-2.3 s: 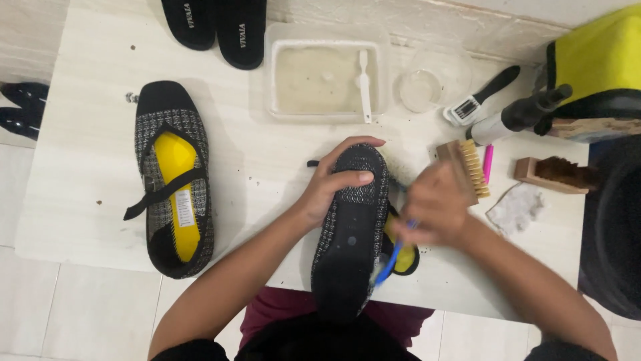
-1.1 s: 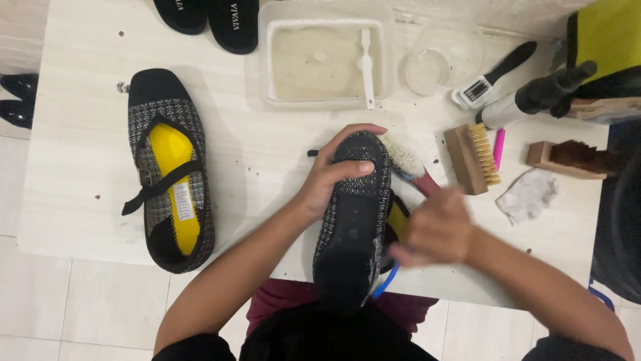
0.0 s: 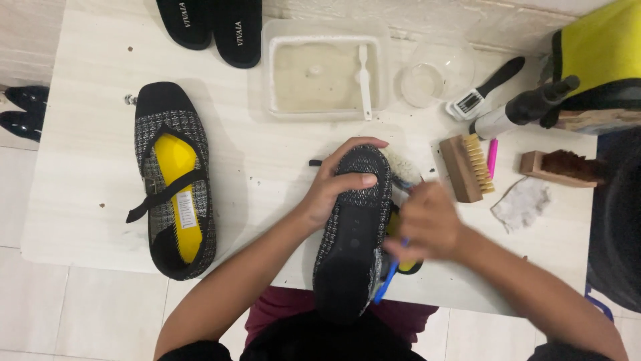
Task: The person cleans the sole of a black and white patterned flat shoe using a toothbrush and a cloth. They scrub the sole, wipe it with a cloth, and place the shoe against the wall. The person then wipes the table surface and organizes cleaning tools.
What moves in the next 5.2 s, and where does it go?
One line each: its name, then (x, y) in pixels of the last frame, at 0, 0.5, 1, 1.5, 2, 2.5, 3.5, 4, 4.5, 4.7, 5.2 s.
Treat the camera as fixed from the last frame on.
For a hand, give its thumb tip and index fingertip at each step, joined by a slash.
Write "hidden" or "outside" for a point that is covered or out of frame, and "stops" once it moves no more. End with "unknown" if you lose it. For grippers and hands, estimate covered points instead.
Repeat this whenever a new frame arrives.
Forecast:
black and white patterned flat shoe: (353, 235) (354, 234) (354, 232) (352, 233) (351, 235) (353, 235) (335, 233) (323, 228) (335, 249) (336, 249) (329, 229)
blue toothbrush: (391, 273) (396, 261) (402, 255) (384, 292) (380, 298) (395, 271) (442, 151) (417, 189) stops
gray and yellow cloth: (407, 263) (407, 263) (407, 263) (407, 263) (407, 263) (407, 263) (407, 263) (407, 263) (405, 259) (384, 261) (379, 278)
left hand: (374, 184)/(386, 143) (375, 183)/(386, 142) (374, 183)/(385, 142) (375, 183)/(384, 148) (372, 185)/(384, 145) (374, 187)/(385, 145) (324, 165)/(357, 127) (290, 153)/(326, 109) (355, 175)/(368, 147) (359, 175)/(372, 152) (331, 154)/(351, 138)
right hand: (384, 229)/(411, 236) (402, 203)/(422, 211) (398, 220)/(426, 225) (382, 266)/(411, 263) (389, 245)/(427, 248) (392, 224)/(416, 228) (446, 157)/(458, 149) (400, 198)/(415, 194) (420, 246)/(433, 232) (384, 272)/(373, 271) (371, 311)/(351, 309)

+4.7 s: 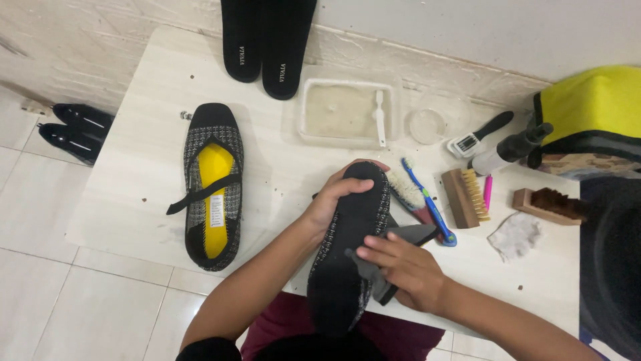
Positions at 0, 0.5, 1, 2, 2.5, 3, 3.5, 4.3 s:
black and white patterned flat shoe: (348, 250) (343, 232) (346, 246) (340, 235) (333, 218) (332, 214) (341, 210) (347, 198)
gray and yellow cloth: (391, 259) (387, 268) (381, 263) (394, 249) (387, 251) (385, 249) (394, 294) (374, 284)
left hand: (372, 186)/(383, 170) (350, 167)/(367, 157) (364, 175)/(382, 171) (336, 154)/(347, 162) (314, 148)/(313, 145) (308, 146)/(305, 146) (296, 140)/(299, 142) (303, 146)/(289, 113)
right hand: (389, 278)/(378, 276) (376, 308)/(358, 305) (385, 288)/(378, 281) (405, 279)/(404, 256) (375, 261)/(379, 259) (376, 252)/(367, 226) (385, 260)/(374, 239) (403, 246)/(376, 236)

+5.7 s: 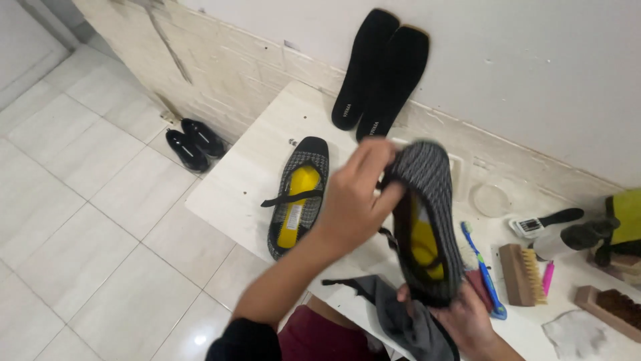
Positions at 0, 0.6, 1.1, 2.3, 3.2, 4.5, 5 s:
black and white patterned flat shoe: (425, 221) (320, 54) (318, 62) (323, 65) (333, 64) (324, 61) (324, 61)
gray and yellow cloth: (406, 319) (390, 304) (381, 300) (385, 301) (403, 305) (422, 316) (424, 315)
left hand: (390, 170)/(393, 157) outside (303, 2)/outside (295, 16)/(311, 5) (291, 47)/outside unknown
right hand: (467, 270)/(414, 281) (449, 270)/(409, 278) (448, 266)/(411, 277) (445, 267)/(413, 274) (446, 270)/(414, 272) (446, 268)/(427, 280) (446, 265)/(428, 277)

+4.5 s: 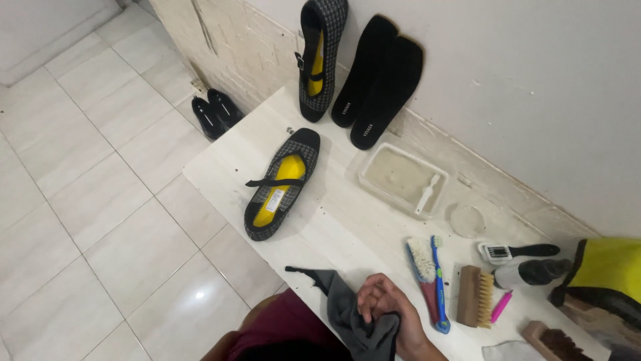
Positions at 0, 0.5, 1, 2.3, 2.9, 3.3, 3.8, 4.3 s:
black and white patterned flat shoe: (281, 185) (281, 185) (281, 185) (281, 185) (287, 194) (350, 265) (362, 268) (362, 262)
gray and yellow cloth: (356, 319) (356, 319) (359, 320) (354, 322) (344, 324) (356, 335) stops
right hand: (387, 281)/(368, 288) (386, 278)/(368, 286) (388, 279)/(369, 287) (375, 285)/(357, 287) (359, 289)/(353, 286) (386, 284)/(421, 239) (422, 281)/(432, 254) (421, 285)/(425, 259)

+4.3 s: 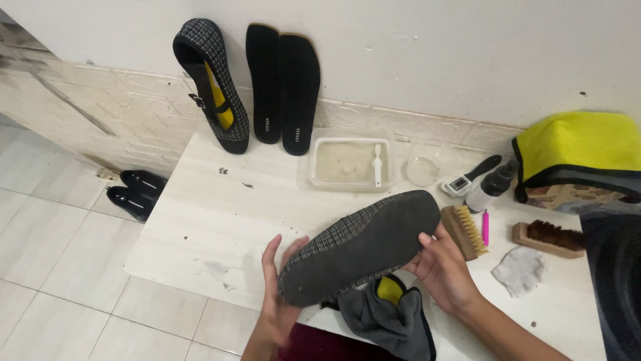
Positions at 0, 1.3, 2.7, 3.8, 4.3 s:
black and white patterned flat shoe: (359, 249) (303, 246) (152, 271) (113, 309) (96, 309)
gray and yellow cloth: (389, 319) (359, 270) (295, 241) (285, 197) (267, 215)
left hand: (285, 269)/(280, 235) (242, 293)/(240, 255) (84, 359)/(100, 303) outside/(82, 336) outside/(56, 346)
right hand: (421, 237)/(411, 214) (371, 252)/(363, 220) (306, 254)/(287, 243) (262, 199)/(273, 172) (242, 223)/(247, 192)

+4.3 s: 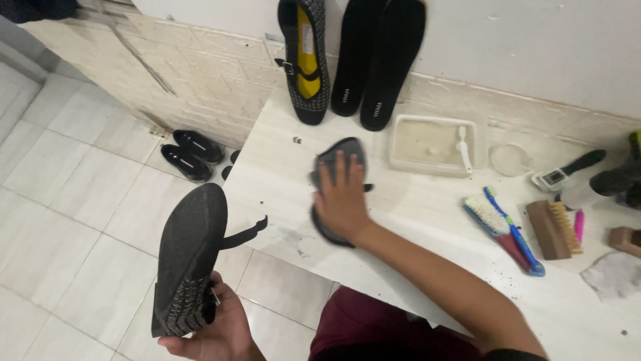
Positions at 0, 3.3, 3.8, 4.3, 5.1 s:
black and white patterned flat shoe: (190, 261) hidden hidden (324, 200) (342, 204)
blue toothbrush: (514, 231) outside outside outside outside
gray and yellow cloth: (339, 189) (397, 260) stops
red-handled brush with white bristles: (499, 231) (619, 275) outside outside outside
right hand: (314, 195)/(321, 164) (640, 305)/outside outside outside (537, 239)/(572, 215)

